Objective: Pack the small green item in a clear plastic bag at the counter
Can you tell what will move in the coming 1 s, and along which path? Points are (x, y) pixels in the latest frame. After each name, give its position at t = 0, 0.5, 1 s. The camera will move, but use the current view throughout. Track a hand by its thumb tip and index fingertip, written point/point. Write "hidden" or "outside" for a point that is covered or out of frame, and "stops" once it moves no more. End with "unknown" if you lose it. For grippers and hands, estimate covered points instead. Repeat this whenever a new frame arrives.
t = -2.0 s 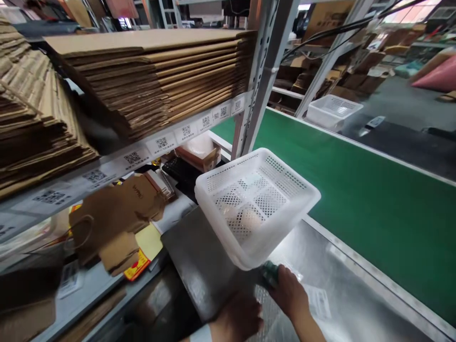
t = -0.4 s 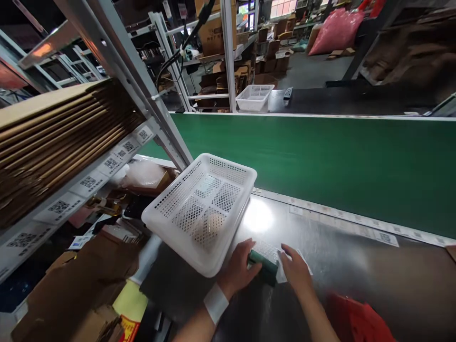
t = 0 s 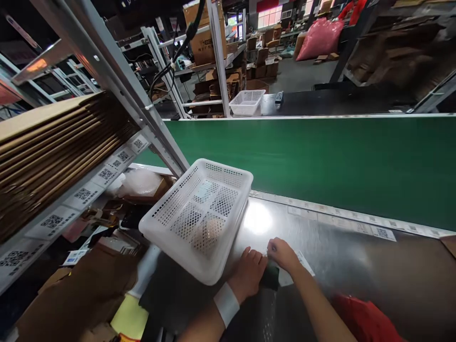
small green box: (270, 274) (267, 279) (261, 289)
clear plastic bubble bag: (265, 296) (264, 304) (258, 317)
left hand: (255, 278)/(266, 258) (254, 276)/(260, 264) (250, 313)/(257, 297)
right hand: (271, 249)/(268, 253) (275, 286)/(263, 270) (274, 319)/(259, 306)

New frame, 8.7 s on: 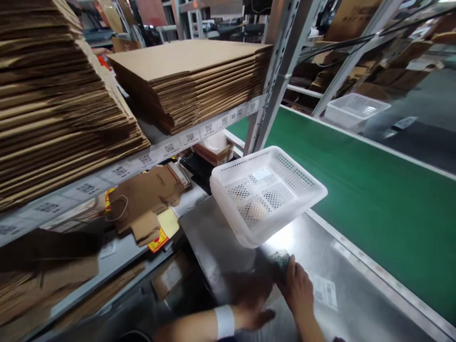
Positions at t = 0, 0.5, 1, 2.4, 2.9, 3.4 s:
small green box: (281, 263) (283, 266) (285, 268) (279, 264) (265, 274) (265, 272)
clear plastic bubble bag: (275, 288) (274, 285) (260, 294) (267, 288) (252, 298) (257, 293)
left hand: (275, 315)/(269, 282) (266, 320)/(268, 291) unknown

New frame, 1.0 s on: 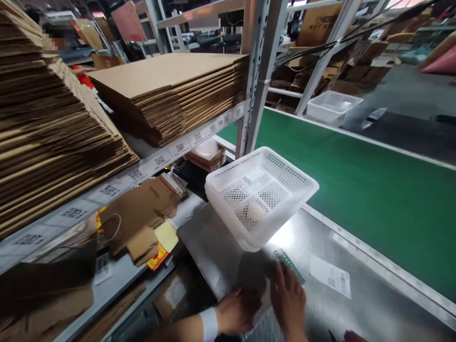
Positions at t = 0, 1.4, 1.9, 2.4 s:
small green box: (289, 268) (283, 264) (270, 277) (270, 274)
clear plastic bubble bag: (267, 299) (274, 291) (260, 304) (264, 298)
right hand: (276, 280)/(280, 263) (282, 271)/(288, 255) (278, 286)/(272, 270) (274, 280)/(273, 261)

